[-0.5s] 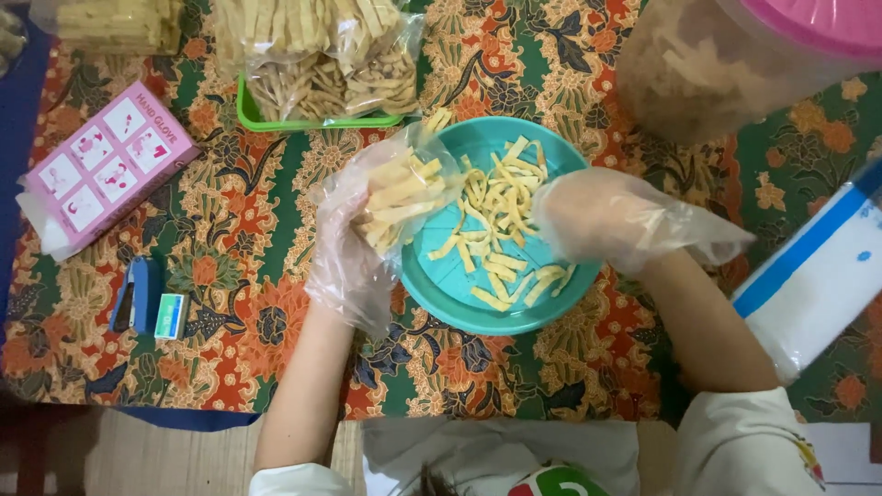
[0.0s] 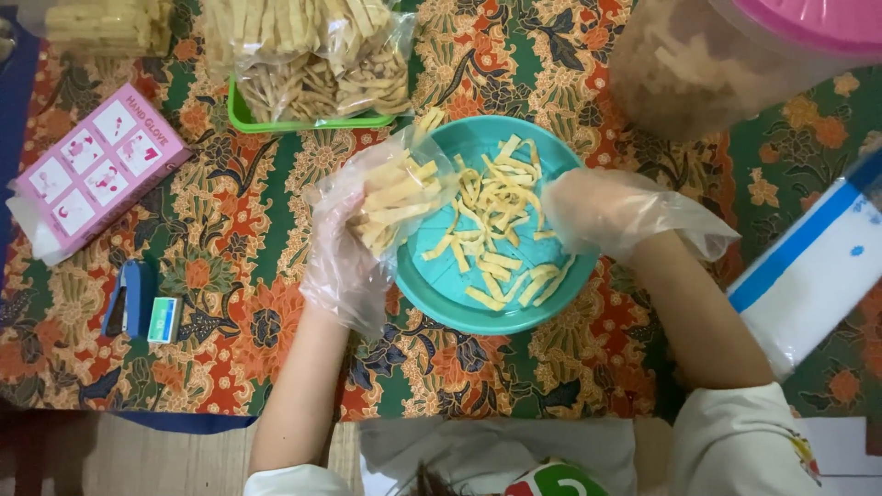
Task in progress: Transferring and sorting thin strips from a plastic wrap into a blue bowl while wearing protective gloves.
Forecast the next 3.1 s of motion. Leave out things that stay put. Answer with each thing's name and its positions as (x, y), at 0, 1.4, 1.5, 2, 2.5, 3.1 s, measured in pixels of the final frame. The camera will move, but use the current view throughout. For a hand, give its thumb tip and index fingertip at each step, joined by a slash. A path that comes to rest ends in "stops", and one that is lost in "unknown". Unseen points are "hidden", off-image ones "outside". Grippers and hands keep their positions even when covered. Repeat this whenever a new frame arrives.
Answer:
long pale yellow snack strip: hidden (488, 176) (465, 172) (434, 184) (433, 195) (403, 200)
left hand: (363, 185)/(402, 147) (310, 167)/(391, 157) (316, 172)/(388, 167) (345, 188)/(390, 166) (348, 170)/(407, 165) (345, 171)/(412, 168)
right hand: (592, 242)/(601, 239) (531, 181)/(513, 189) (508, 168)/(492, 172) (487, 184)/(480, 188) (482, 182)/(451, 186) (449, 194)/(442, 187)

